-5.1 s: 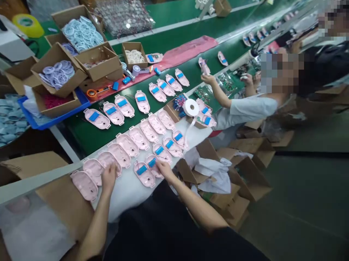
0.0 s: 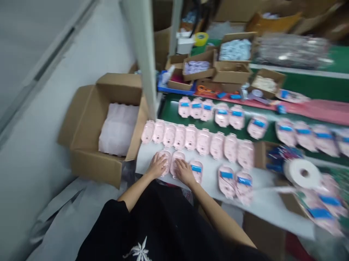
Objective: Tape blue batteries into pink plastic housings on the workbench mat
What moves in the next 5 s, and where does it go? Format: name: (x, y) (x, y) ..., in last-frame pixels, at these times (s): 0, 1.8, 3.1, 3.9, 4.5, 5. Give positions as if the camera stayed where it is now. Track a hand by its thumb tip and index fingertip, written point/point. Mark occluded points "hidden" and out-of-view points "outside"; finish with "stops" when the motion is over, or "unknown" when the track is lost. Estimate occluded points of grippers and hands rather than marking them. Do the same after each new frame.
pink plastic housing: hidden (108, 142) (141, 154) stops
pink plastic housing: hidden (117, 144) (153, 153) stops
pink plastic housing: hidden (124, 128) (124, 128) (124, 128) (116, 126) (125, 126)
pink plastic housing: hidden (133, 129) (133, 129) (133, 129) (126, 127) (156, 141)
left hand: (162, 165)/(164, 159) (112, 138)/(109, 140) (134, 166)/(140, 163) (155, 165)/(155, 158) (117, 123)/(118, 122) (127, 118)/(123, 119)
right hand: (177, 168)/(174, 160) (117, 141)/(120, 140) (155, 167)/(153, 158) (166, 164)/(169, 158) (122, 125)/(124, 123) (123, 120)/(125, 119)

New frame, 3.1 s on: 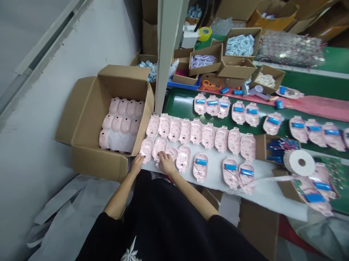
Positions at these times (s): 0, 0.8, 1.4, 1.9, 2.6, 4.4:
pink housing with battery: (246, 177) (246, 177) (246, 177) (246, 177) (246, 177) (250, 171)
pink plastic housing: (126, 124) (126, 124) (118, 121) (126, 121) (169, 173) (216, 147)
pink plastic housing: (135, 125) (135, 125) (128, 123) (161, 136) (218, 160) (225, 160)
left hand: (140, 162)/(146, 159) (162, 160)/(161, 153) (121, 117)/(122, 117) (130, 113)/(126, 114) (171, 182)/(172, 178) unknown
right hand: (162, 162)/(159, 154) (174, 159)/(175, 153) (127, 120)/(128, 118) (127, 114)/(128, 114) (223, 179)/(218, 172) (258, 178)/(250, 185)

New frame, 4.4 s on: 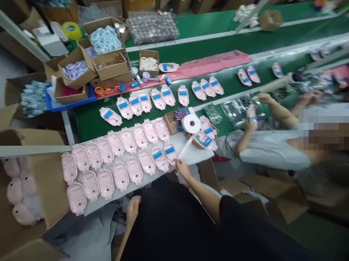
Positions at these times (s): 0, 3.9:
pink housing with battery: (171, 153) (118, 110)
right hand: (173, 160)/(172, 167) (178, 160)/(177, 159)

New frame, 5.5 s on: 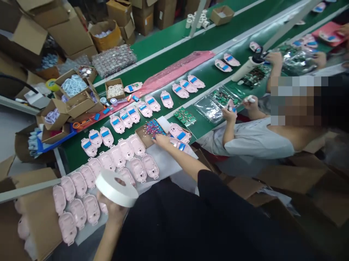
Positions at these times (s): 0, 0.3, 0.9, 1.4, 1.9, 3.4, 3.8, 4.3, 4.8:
white foam tape roll: (127, 165) (124, 194) (134, 185) (139, 188) (133, 188) (117, 197) (118, 205) (114, 208) (126, 209)
blue battery with wires: hidden hidden hidden hidden (149, 177) (128, 170) (131, 180) (135, 168) (133, 116)
blue battery with wires: hidden hidden hidden hidden (156, 177) (137, 181) (139, 193) (143, 178) (141, 136)
right hand: (153, 140)/(154, 140) (152, 137)/(153, 140) (146, 162)/(150, 164) (143, 174)/(143, 171) (149, 187)/(143, 174) (125, 173)/(127, 158) (127, 187)/(129, 169) (130, 170)/(132, 158) (131, 133)/(126, 127)

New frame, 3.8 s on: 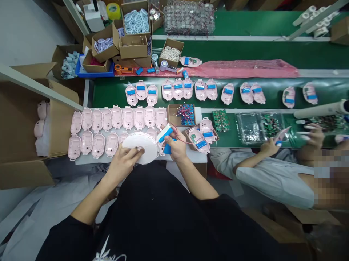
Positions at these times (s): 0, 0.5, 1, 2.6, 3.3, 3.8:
white foam tape roll: (140, 148) (132, 149) (137, 157) (117, 170) (125, 153) (130, 153)
blue battery with wires: (166, 134) (172, 127) (247, 58) (163, 138) (163, 141) hidden
blue battery with wires: (167, 149) (175, 140) (222, 92) hidden hidden hidden
left hand: (132, 156)/(143, 150) (126, 159)/(136, 151) (128, 166)/(138, 162) (128, 177)/(124, 173) (134, 160)/(130, 157) (138, 162)/(133, 158)
right hand: (164, 137)/(165, 125) (170, 125)/(170, 118) (217, 82)/(211, 75) (168, 138)/(168, 134) (164, 141)/(166, 141) unknown

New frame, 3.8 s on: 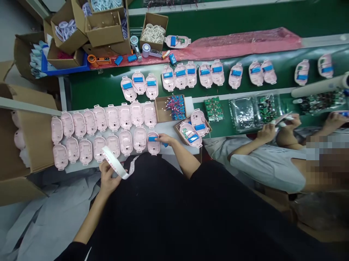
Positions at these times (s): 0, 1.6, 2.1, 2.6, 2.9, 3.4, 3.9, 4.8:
white foam tape roll: (115, 162) (114, 164) (103, 171) (92, 177) (85, 181) (86, 179) (87, 177) (85, 187)
blue battery with wires: hidden hidden hidden (73, 254) (87, 250) (86, 249) (86, 247) (101, 188)
left hand: (124, 170)/(119, 167) (118, 176)/(115, 171) unknown

